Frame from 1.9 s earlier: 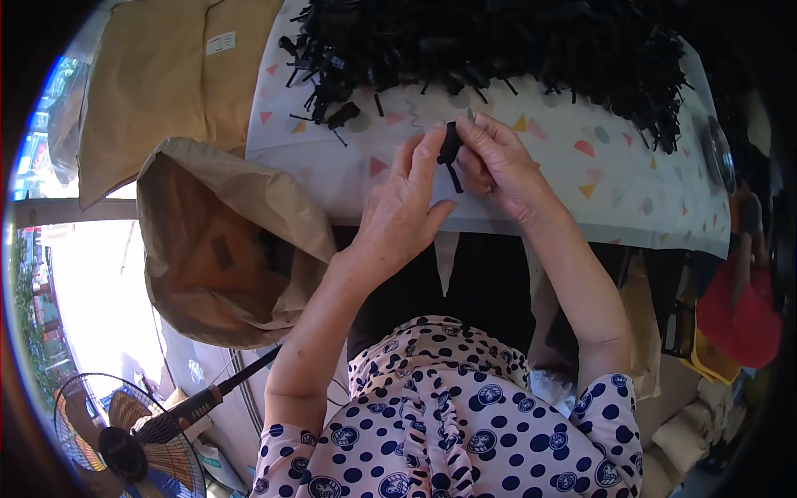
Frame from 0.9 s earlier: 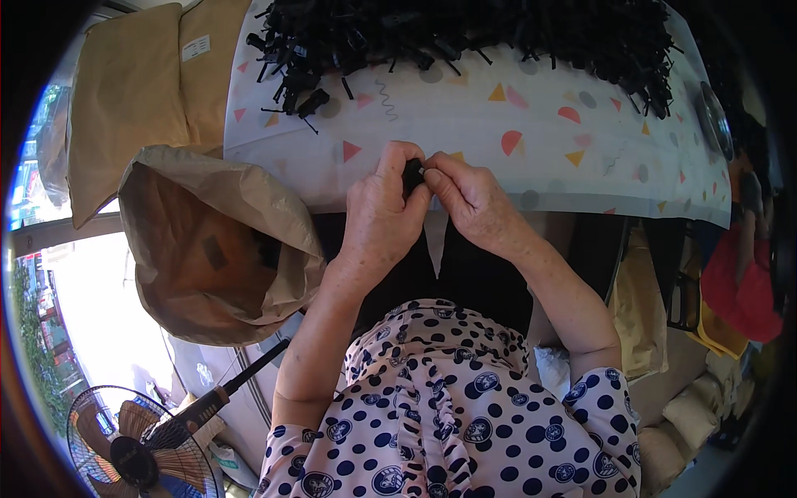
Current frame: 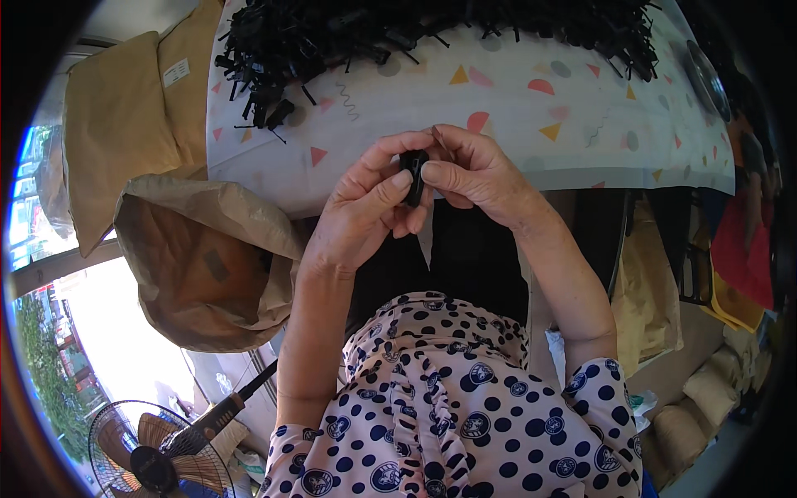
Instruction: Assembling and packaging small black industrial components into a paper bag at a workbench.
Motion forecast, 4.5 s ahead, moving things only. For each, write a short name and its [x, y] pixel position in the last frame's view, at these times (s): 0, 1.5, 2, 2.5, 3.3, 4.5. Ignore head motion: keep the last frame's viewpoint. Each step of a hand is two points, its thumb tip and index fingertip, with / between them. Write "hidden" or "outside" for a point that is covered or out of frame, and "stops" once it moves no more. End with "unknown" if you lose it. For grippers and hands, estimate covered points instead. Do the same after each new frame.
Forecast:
black plastic clip with thin arms: [412, 174] [352, 168] [323, 177] [326, 220] hidden [367, 224]
black plastic clip with thin arms: [279, 113] [279, 113] [279, 113] [303, 111] [392, 174] [376, 169]
small flat metal tool: [438, 136] [359, 170] [333, 170] [312, 104] [409, 176] [437, 150]
left hand: [407, 173]/[429, 139] [357, 183]/[350, 141] [331, 186]/[317, 154] [302, 183]/[317, 183] [413, 191]/[396, 156] [365, 168]/[373, 135]
right hand: [423, 165]/[412, 157] [358, 168]/[347, 159] [328, 164]/[319, 150] [326, 110]/[308, 97] [422, 178]/[419, 177] [413, 164]/[406, 152]

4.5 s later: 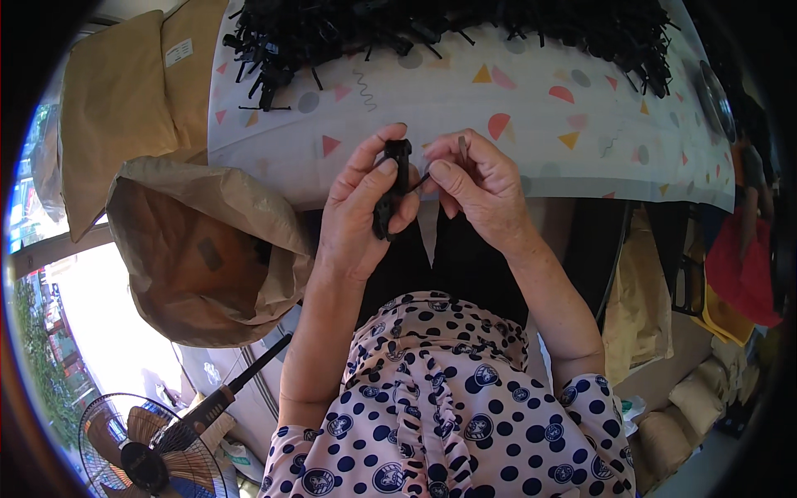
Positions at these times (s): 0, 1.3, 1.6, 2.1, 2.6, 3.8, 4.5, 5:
black plastic clip with thin arms: [397, 164] [364, 183] [348, 181] [231, 240] hidden hidden hidden hidden
black plastic clip with thin arms: hidden hidden hidden hidden hidden [486, 100] [389, 242] [370, 272]
small flat metal tool: [462, 149] [372, 186] [355, 183] [429, 32] [442, 50] [509, 90] [402, 241] [377, 268]
left hand: [385, 162]/[393, 128] [371, 193]/[366, 160] [349, 199]/[347, 165] [223, 239]/[215, 221] [392, 115]/[390, 85] [487, 126]/[481, 84] [399, 260]/[395, 219] [376, 281]/[368, 264]
right hand: [437, 162]/[429, 149] [375, 181]/[361, 163] [356, 189]/[343, 172] [432, 48]/[441, 32] [449, 61]/[453, 43] [502, 103]/[502, 100] [412, 254]/[406, 256] [382, 276]/[374, 269]

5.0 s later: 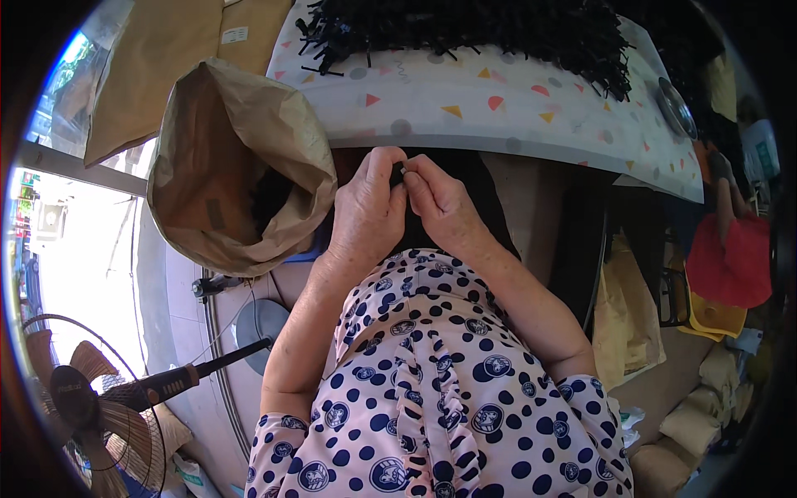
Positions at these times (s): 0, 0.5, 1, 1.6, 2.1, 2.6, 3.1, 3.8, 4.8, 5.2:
black plastic clip with thin arms: [397, 173] [390, 166] [432, 187] [408, 154] [392, 134] [251, 184] hidden hidden hidden hidden
black plastic clip with thin arms: hidden hidden hidden hidden hidden [442, 53] [442, 94] [426, 107] [420, 91] [449, 111]
small flat metal tool: [403, 172] [457, 154] [454, 168] [412, 158] [394, 135] hidden hidden [440, 111] [471, 91] [468, 92]
left hand: [400, 185]/[400, 158] [381, 159]/[391, 130] [431, 200]/[440, 171] [403, 169]/[405, 138] [380, 147]/[387, 120] [251, 193]/[247, 176] [415, 88]/[417, 91] [435, 121]/[428, 99] [418, 88]/[423, 74] [445, 105]/[456, 97]
right hand: [407, 176]/[399, 177] [434, 167]/[426, 161] [433, 187]/[432, 181] [418, 157]/[399, 152] [390, 137]/[380, 126] [440, 60]/[449, 48] [457, 100]/[450, 81] [450, 109]/[443, 113] [453, 93]/[445, 92] [458, 99]/[446, 103]

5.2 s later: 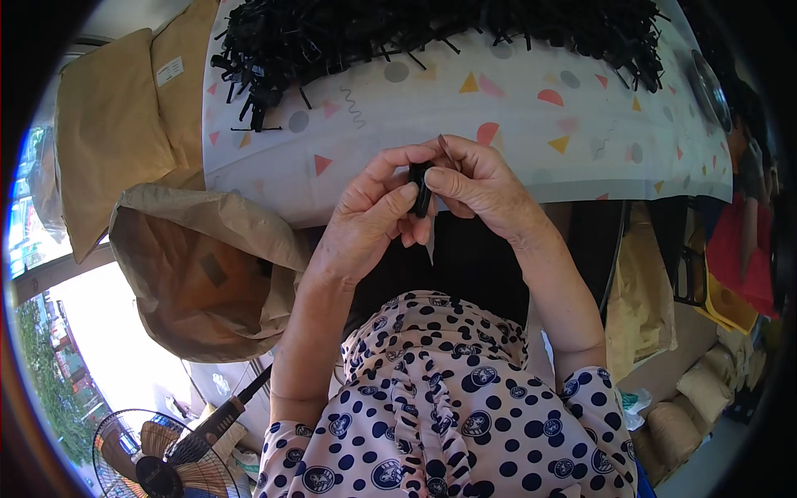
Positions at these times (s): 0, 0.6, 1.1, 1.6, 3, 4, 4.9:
black plastic clip with thin arms: [420, 186] [383, 171] [370, 172] [383, 186] hidden [389, 240] hidden
black plastic clip with thin arms: hidden hidden hidden hidden [382, 187] [417, 187] [379, 179]
small flat metal tool: [445, 147] [391, 173] [375, 171] [458, 42] [395, 187] [443, 150] [385, 180]
left hand: [412, 185]/[429, 153] [382, 189]/[380, 151] [368, 185]/[364, 149] [371, 174]/[385, 162] [401, 200]/[386, 166] [407, 184]/[423, 147] [379, 195]/[376, 158]
right hand: [429, 171]/[415, 166] [397, 167]/[376, 160] [374, 173]/[362, 161] [460, 54]/[474, 51] [399, 190]/[399, 187] [433, 175]/[424, 167] [386, 178]/[372, 166]

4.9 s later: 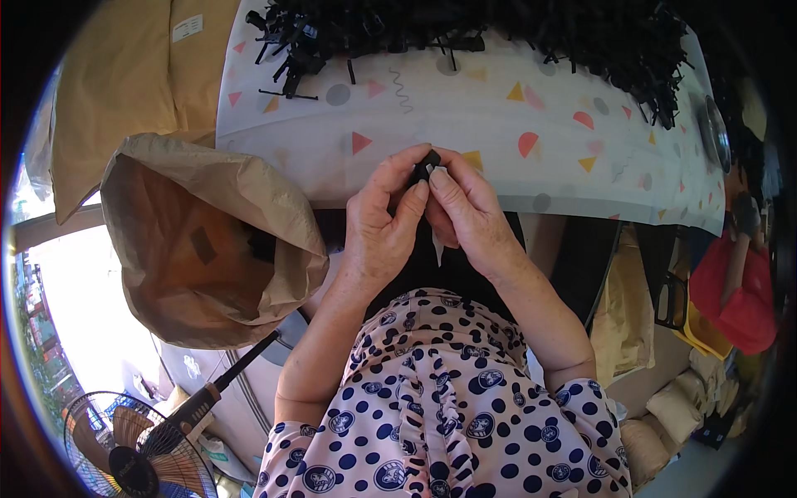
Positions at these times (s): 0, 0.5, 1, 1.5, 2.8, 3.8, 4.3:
black plastic clip with thin arms: [423, 168] [306, 190] hidden hidden hidden hidden hidden
black plastic clip with thin arms: [464, 42] [464, 42] [485, 70] [470, 129] [436, 159] [440, 179] [410, 179]
small flat metal tool: [430, 171] [475, 121] [507, 87] [479, 161] [437, 154] [460, 157] [423, 178]
left hand: [420, 185]/[422, 147] [301, 209]/[297, 179] [244, 240]/[226, 215] [437, 121]/[455, 112] [425, 165]/[439, 138] [444, 196]/[443, 153] [419, 194]/[414, 165]
right hand: [436, 169]/[415, 154] [409, 135]/[414, 117] [498, 93]/[506, 97] [477, 172]/[482, 172] [438, 157]/[429, 142] [447, 173]/[442, 180] [427, 180]/[423, 189]

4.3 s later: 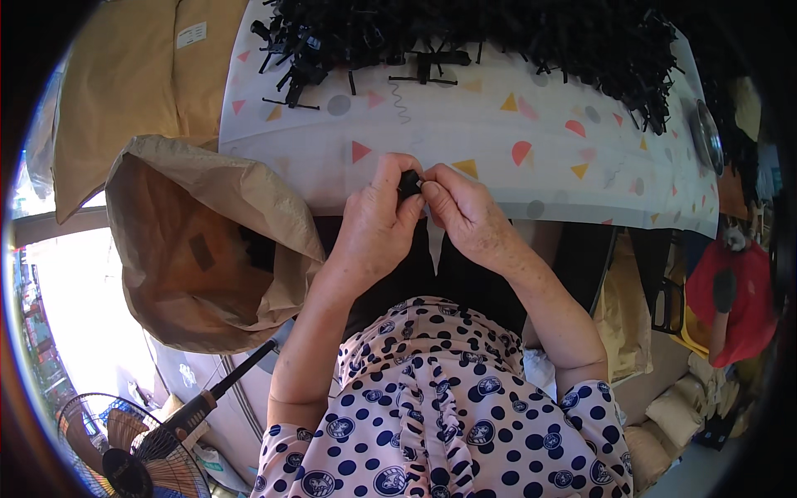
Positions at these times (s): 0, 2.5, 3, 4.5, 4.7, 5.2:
black plastic clip with thin arms: [423, 67] [395, 168] [450, 209] [393, 182] [261, 209] hidden
black plastic clip with thin arms: [453, 57] [453, 57] [453, 57] [453, 57] [453, 57] [457, 108]
small flat metal tool: [421, 184] hidden [490, 172] [401, 177] hidden hidden
left hand: [417, 200]/[412, 172] [426, 185]/[416, 152] [459, 205]/[481, 180] [388, 194]/[398, 160] [274, 224]/[268, 188] [283, 233]/[274, 201]
right hand: [425, 186]/[421, 195] [451, 177]/[440, 178] [487, 194]/[463, 189] [401, 181]/[389, 166] [432, 138]/[428, 112] [477, 114]/[469, 93]

